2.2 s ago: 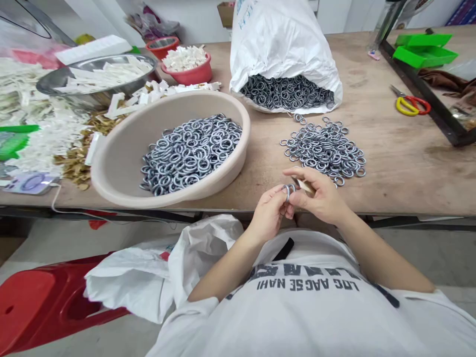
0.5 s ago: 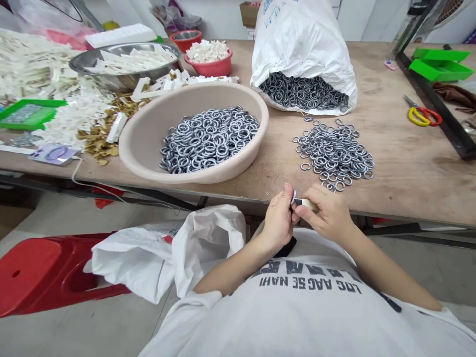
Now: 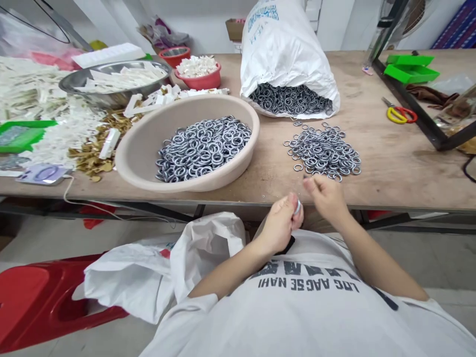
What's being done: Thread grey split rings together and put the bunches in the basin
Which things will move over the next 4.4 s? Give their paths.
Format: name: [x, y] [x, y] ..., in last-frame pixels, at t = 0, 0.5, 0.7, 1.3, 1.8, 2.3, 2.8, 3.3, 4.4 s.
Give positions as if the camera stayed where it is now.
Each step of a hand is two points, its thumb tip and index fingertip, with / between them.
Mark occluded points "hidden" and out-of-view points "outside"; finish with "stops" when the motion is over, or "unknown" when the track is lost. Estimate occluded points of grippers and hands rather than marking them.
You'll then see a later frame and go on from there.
small knife with pale handle: [306, 177] [298, 165] [312, 171] [310, 181] [313, 182] [315, 183] [332, 180] [327, 177] [320, 184]
bunch of grey rings: [297, 207] [279, 202] [280, 196] [295, 184] [306, 179] [310, 178] [298, 187] [318, 181] [307, 181]
left hand: [293, 190]/[294, 215] [282, 187]/[286, 187] [284, 180]/[287, 185] [295, 176]/[297, 189] [305, 170]/[304, 186] [312, 174]/[310, 190] [303, 175]/[304, 175] [318, 173]/[321, 184] [309, 175]/[307, 193]
right hand: [306, 182]/[316, 196] [302, 167]/[301, 166] [301, 172]/[301, 182] [299, 181]/[293, 177] [311, 184]/[312, 188] [317, 179]/[322, 189] [328, 182]/[328, 180] [320, 176]/[317, 178] [319, 184]/[324, 193]

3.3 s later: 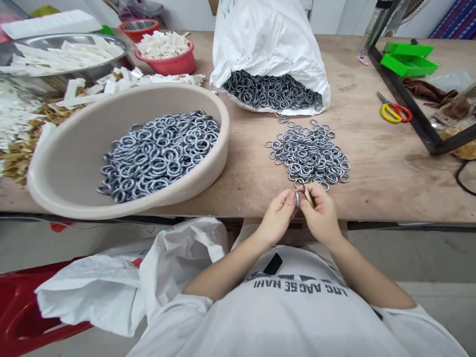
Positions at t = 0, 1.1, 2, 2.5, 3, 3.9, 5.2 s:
small knife with pale handle: [308, 195] [299, 204] [309, 196] [300, 198] [288, 210] [300, 197] [277, 209]
bunch of grey rings: [297, 199] [281, 204] [269, 210] [282, 210] [280, 208] [266, 211] [267, 205]
left hand: [296, 192]/[301, 201] [283, 199]/[282, 217] [271, 193]/[279, 194] [280, 197]/[283, 213] [281, 200]/[282, 215] [277, 201]/[280, 207] [262, 196]/[270, 211]
right hand: [299, 194]/[296, 195] [296, 207]/[304, 215] [297, 195]/[298, 200] [289, 200]/[290, 203] [287, 208]/[298, 219] [285, 199]/[290, 198] [274, 212]/[284, 220]

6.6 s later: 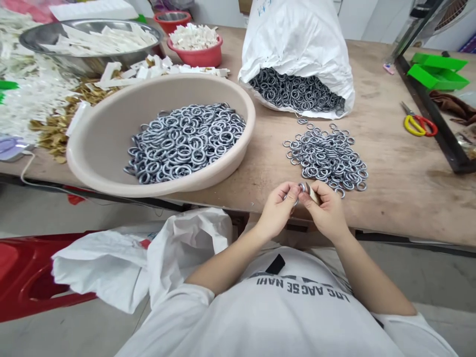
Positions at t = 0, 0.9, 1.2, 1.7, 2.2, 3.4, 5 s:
small knife with pale handle: [313, 194] [301, 202] [321, 181] [233, 210] [157, 287] [317, 206] [352, 187]
bunch of grey rings: [300, 192] [293, 204] [287, 199] hidden hidden [299, 205] [187, 134]
left hand: [299, 186]/[303, 194] [297, 193]/[295, 205] [290, 188]/[288, 203] [330, 156]/[322, 161] [340, 142]/[331, 149] [305, 194]/[308, 198] [200, 133]/[200, 126]
right hand: [301, 194]/[305, 199] [299, 203]/[307, 211] [318, 182]/[319, 192] [239, 218]/[233, 215] [143, 312]/[178, 292] [307, 204]/[306, 204] [338, 186]/[346, 193]

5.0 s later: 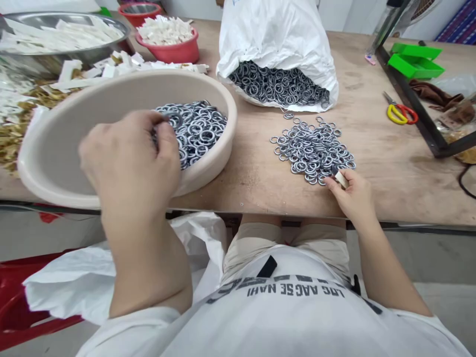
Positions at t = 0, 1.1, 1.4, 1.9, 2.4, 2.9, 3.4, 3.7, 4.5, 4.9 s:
small knife with pale handle: [340, 178] [307, 182] [302, 185] [291, 197] [274, 168] [291, 186] [282, 196] [285, 176] [287, 203] [286, 204]
bunch of grey rings: hidden [292, 182] [291, 188] [287, 189] [255, 189] [275, 195] [275, 192] [267, 196] [276, 194] [280, 195]
left hand: [171, 133]/[172, 125] [291, 176]/[296, 188] [290, 180]/[287, 197] [289, 184]/[283, 203] [254, 181]/[260, 178] [273, 183]/[273, 201] [275, 182]/[273, 201] [266, 186]/[269, 204] [274, 182]/[276, 200] [279, 181]/[280, 201]
right hand: [327, 179]/[335, 185] [307, 184]/[297, 184] [298, 190]/[295, 191] [292, 196]/[298, 204] [280, 169]/[282, 169] [280, 187]/[284, 189] [280, 198]/[291, 207] [283, 178]/[289, 177] [285, 205]/[289, 207] [281, 209]/[291, 210]

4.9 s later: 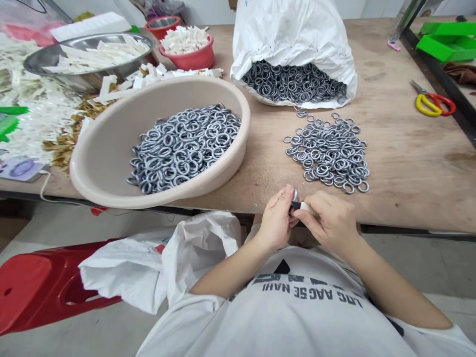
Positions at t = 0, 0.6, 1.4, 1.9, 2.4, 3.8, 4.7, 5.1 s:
small knife with pale handle: [300, 206] [306, 177] [322, 186] [305, 201] [326, 173] [304, 205] [319, 169] [314, 197]
bunch of grey rings: [295, 197] [279, 197] [303, 203] [295, 203] [302, 218] [294, 199] [276, 203] [301, 197]
left hand: [293, 183]/[294, 203] [280, 184]/[287, 193] [307, 191]/[304, 206] [298, 188]/[297, 206] [303, 199]/[298, 216] [294, 183]/[295, 203] [280, 187]/[282, 190] [302, 187]/[301, 198]
right hand: [295, 212]/[305, 213] [305, 180]/[311, 178] [306, 189]/[308, 190] [305, 202]/[308, 205] [316, 179]/[318, 188] [300, 206]/[306, 210] [314, 171]/[317, 173] [302, 195]/[305, 200]

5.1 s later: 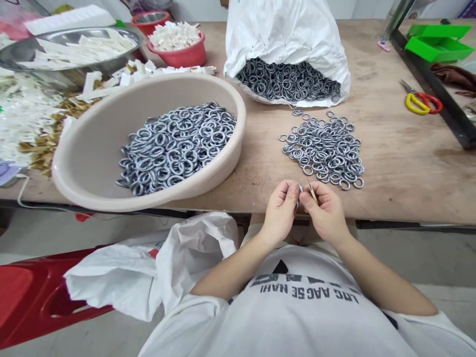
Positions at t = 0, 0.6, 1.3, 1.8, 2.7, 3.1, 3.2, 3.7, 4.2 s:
small knife with pale handle: [312, 193] [302, 200] [304, 173] [314, 186] [315, 164] [306, 155] [315, 161] [319, 193] [312, 196]
bunch of grey rings: [299, 194] [296, 201] [268, 201] [297, 199] [293, 217] [264, 202] [267, 201] [296, 197] [299, 203]
left hand: [300, 184]/[299, 196] [295, 185]/[295, 201] [269, 186]/[266, 199] [297, 184]/[298, 197] [293, 192]/[290, 210] [267, 186]/[267, 191] [272, 183]/[272, 187] [299, 183]/[297, 193] [299, 185]/[299, 200]
right hand: [300, 192]/[303, 197] [300, 206]/[303, 215] [304, 176]/[309, 174] [302, 189]/[304, 195] [304, 168]/[313, 178] [303, 160]/[306, 161] [302, 164]/[303, 167] [301, 195]/[303, 197] [298, 198]/[302, 188]

